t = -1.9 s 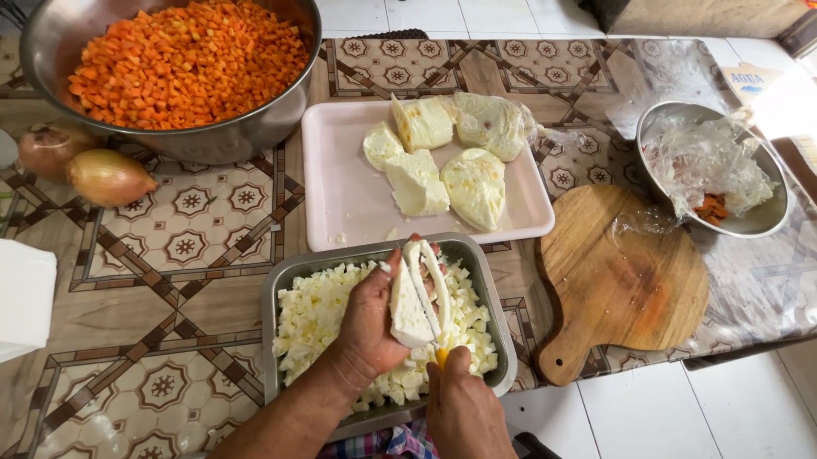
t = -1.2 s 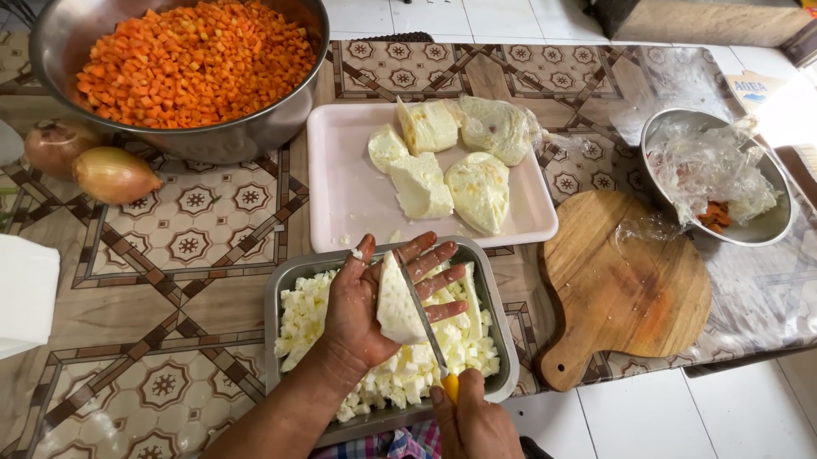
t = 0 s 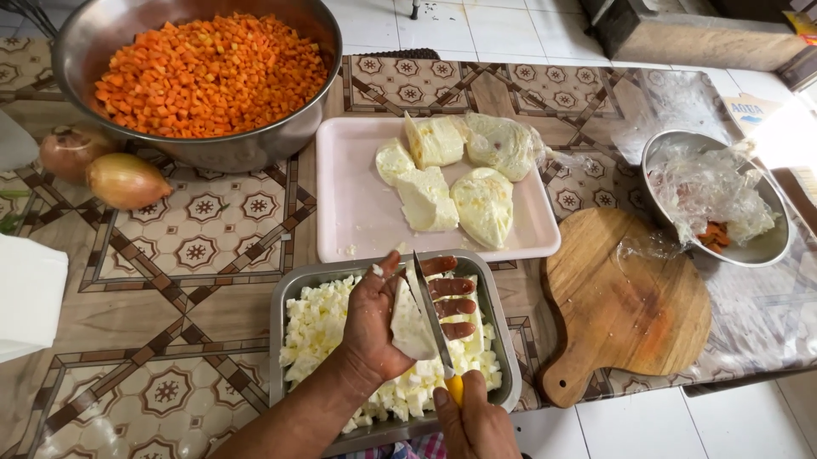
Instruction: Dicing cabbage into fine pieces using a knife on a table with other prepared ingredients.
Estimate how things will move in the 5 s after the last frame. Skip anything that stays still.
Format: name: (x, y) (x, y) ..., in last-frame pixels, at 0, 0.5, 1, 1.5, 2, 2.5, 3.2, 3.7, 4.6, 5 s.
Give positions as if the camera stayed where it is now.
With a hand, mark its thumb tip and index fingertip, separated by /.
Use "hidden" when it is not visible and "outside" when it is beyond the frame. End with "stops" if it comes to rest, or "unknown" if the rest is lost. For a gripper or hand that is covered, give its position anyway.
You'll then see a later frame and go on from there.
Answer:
yellow-handled knife: (438, 334) (425, 346) (430, 340) (425, 331) (419, 341) (421, 342) (464, 319) (478, 350) (488, 342) (480, 360)
white cabbage wedge: (411, 321) (412, 320) (410, 313) (406, 307) (407, 310) (400, 304) (403, 326) (378, 358) stops
left hand: (395, 254)/(458, 266) (400, 263)/(461, 277) (375, 241)/(452, 265) (381, 242)/(446, 270) (367, 243)/(448, 276) (357, 240)/(439, 267) (388, 261)/(444, 270) (389, 288)/(435, 305) (384, 288)/(430, 301) (372, 279)/(430, 306)
right hand: (440, 391)/(456, 400) (425, 397)/(449, 408) (433, 399)/(447, 411) (429, 390)/(441, 399) (419, 399)/(439, 411) (426, 401)/(444, 416) (478, 379)/(481, 360) (501, 376)/(522, 374) (509, 370)/(530, 362) (504, 381)/(523, 368)

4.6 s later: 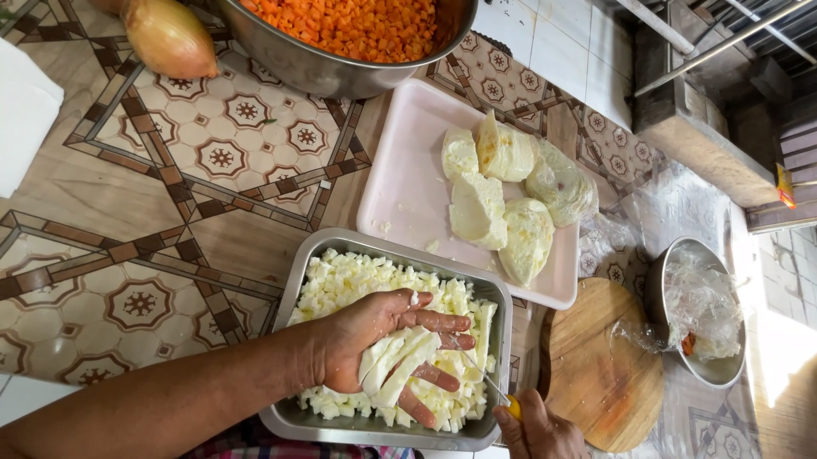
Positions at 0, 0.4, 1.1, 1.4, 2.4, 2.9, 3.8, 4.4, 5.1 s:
yellow-handled knife: (483, 374) (470, 389) (467, 382) (457, 381) (461, 361) (450, 379) (440, 379) (439, 384) (442, 389)
white cabbage wedge: (397, 361) (395, 367) (389, 369) (391, 375) (394, 380) (400, 373) (403, 374) (407, 369) (411, 354)
left hand: (427, 294)/(471, 328) (417, 279)/(466, 332) (419, 286)/(467, 335) (424, 294)/(476, 341) (426, 295)/(448, 338) (429, 283)/(480, 328) (432, 289)/(480, 319) (436, 288)/(485, 319) (436, 283)/(484, 313)
right hand: (496, 410)/(514, 408) (490, 420)/(508, 413) (485, 413)/(502, 408) (476, 407)/(498, 411) (481, 391)/(497, 410) (481, 413)/(498, 407) (464, 407)/(484, 403) (462, 411)/(484, 411) (467, 417)/(488, 418)

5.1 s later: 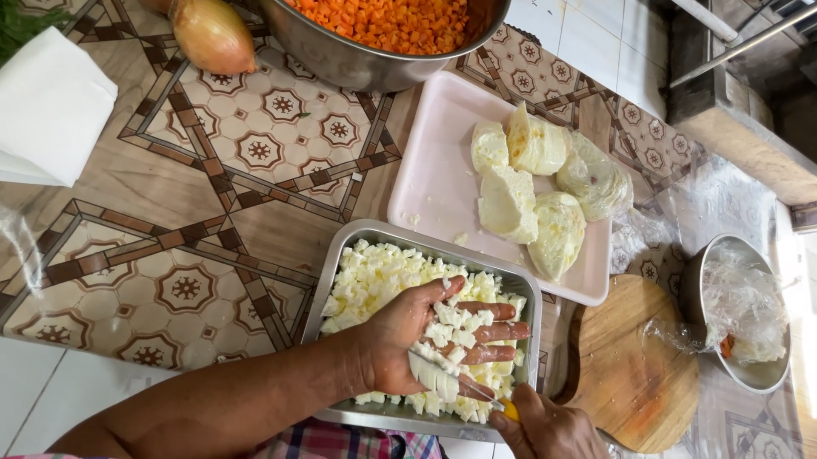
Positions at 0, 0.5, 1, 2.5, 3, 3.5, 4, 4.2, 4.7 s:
yellow-handled knife: (470, 388) (478, 382) (479, 378) (456, 391) (442, 390) (487, 386) (500, 393) (505, 393) (494, 391)
white cabbage wedge: (442, 352) (438, 328) (440, 310) (446, 341) (446, 350) hidden hidden hidden hidden
long white cabbage strip: hidden hidden (501, 335) (501, 335) (501, 335) (501, 335) (515, 338) (521, 340) (472, 353)
left hand: (467, 281)/(516, 312) (455, 268)/(509, 296) (454, 258)/(498, 278) (458, 357)/(456, 337) (446, 357)/(446, 362) (451, 375)/(480, 344) (476, 340)/(489, 342) (504, 336)/(512, 339) (501, 350)/(498, 336)
right hand: (496, 417)/(517, 419) (503, 416)/(517, 414) (497, 413)/(512, 423) (460, 439)/(477, 441) (449, 431)/(465, 444) (486, 439)/(488, 454) (494, 448)/outside (500, 451)/outside (493, 447)/(496, 456)

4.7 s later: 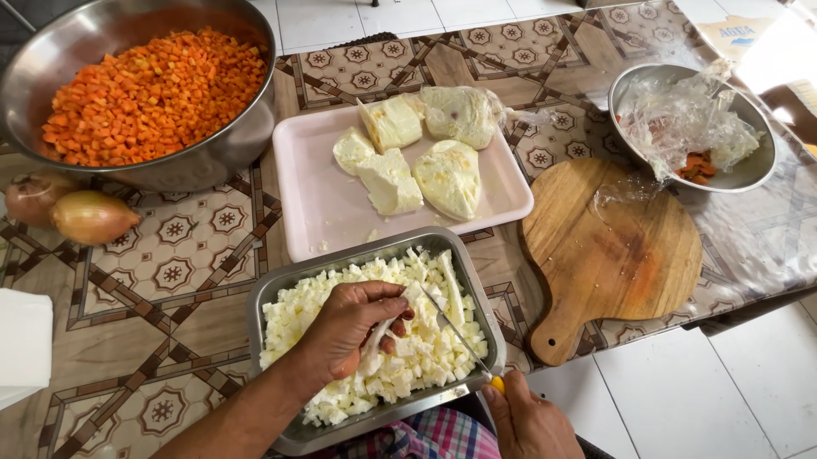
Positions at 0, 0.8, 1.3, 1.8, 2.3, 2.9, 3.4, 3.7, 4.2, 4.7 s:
yellow-handled knife: (466, 342) (456, 347) (452, 360) (451, 345) (458, 343) (448, 354) (447, 354) (448, 347) (439, 355) (445, 361)
long white cabbage strip: (387, 324) (383, 340) (377, 339) (376, 337) (352, 344) (362, 331) (369, 326) (366, 330) (370, 329) (372, 326)
left hand: (408, 307)/(413, 296) (400, 324)/(414, 302) (392, 332)/(402, 299) (391, 315)/(395, 292) (366, 322)/(385, 310) (367, 315)/(385, 294) (365, 320)/(388, 295) (366, 325)/(389, 293) (370, 328)/(393, 291) (368, 334)/(394, 291)
right hand: (485, 392)/(501, 397) (471, 388)/(495, 397) (470, 397)/(489, 400) (465, 383)/(490, 396) (476, 383)/(496, 397) (466, 393)/(485, 398) (462, 391)/(484, 399) (461, 389)/(485, 397) (454, 394)/(479, 402) (459, 398)/(482, 405)

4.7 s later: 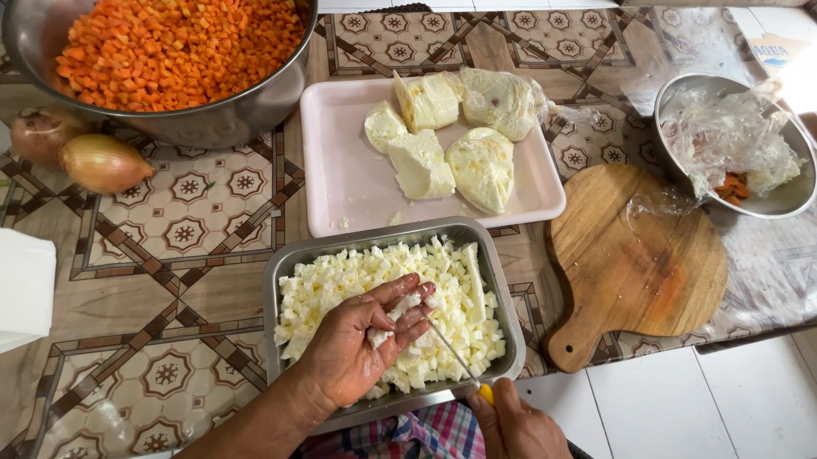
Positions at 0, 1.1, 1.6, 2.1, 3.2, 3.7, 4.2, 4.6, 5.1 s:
yellow-handled knife: (457, 358) (449, 363) (446, 374) (438, 376) (528, 360) (518, 366) (505, 368) (496, 370) (463, 367)
left hand: (390, 326)/(417, 283) (387, 325)/(419, 278) (387, 339)/(421, 278) (378, 326)/(419, 268) (494, 299)/(468, 289) (476, 285)/(465, 276) (408, 363)/(425, 344) (412, 312)/(424, 303) (416, 316)/(412, 292)
right hand: (469, 398)/(491, 407) (465, 406)/(488, 417) (463, 416)/(482, 425) (457, 417)/(480, 426) (542, 409)/(563, 434) (534, 417)/(556, 439) (520, 417)/(545, 437) (510, 416)/(527, 436) (482, 418)/(497, 430)

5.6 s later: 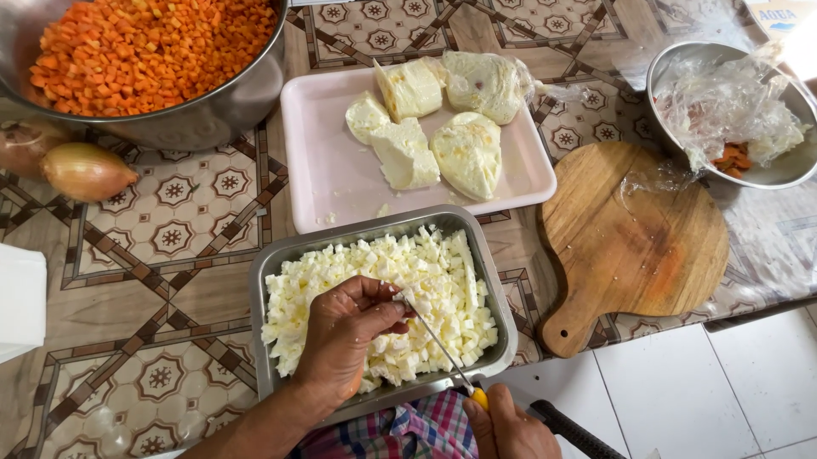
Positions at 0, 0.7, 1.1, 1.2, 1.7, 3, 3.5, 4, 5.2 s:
yellow-handled knife: (451, 358) (514, 346) (518, 349) (519, 347) (504, 347) (480, 337) (476, 333) (474, 334) (464, 336)
long white cabbage strip: (470, 269) (470, 269) (467, 254) (467, 249) (425, 297) (377, 317) (368, 322) (370, 322) (378, 332)
left hand: (402, 307)/(398, 298) (470, 284)/(455, 286) (461, 281)/(459, 276) (464, 274)/(467, 268) (427, 291)/(434, 286) (382, 308)/(408, 285) (381, 311)/(403, 280) (383, 309)/(406, 284) (401, 307)/(417, 311)
right hand: (468, 401)/(490, 418) (524, 393)/(538, 416) (524, 393)/(537, 409) (523, 391)/(534, 405) (511, 388)/(522, 406) (501, 388)/(513, 396) (500, 382)/(515, 380) (495, 382)/(514, 381) (481, 379)/(499, 383)

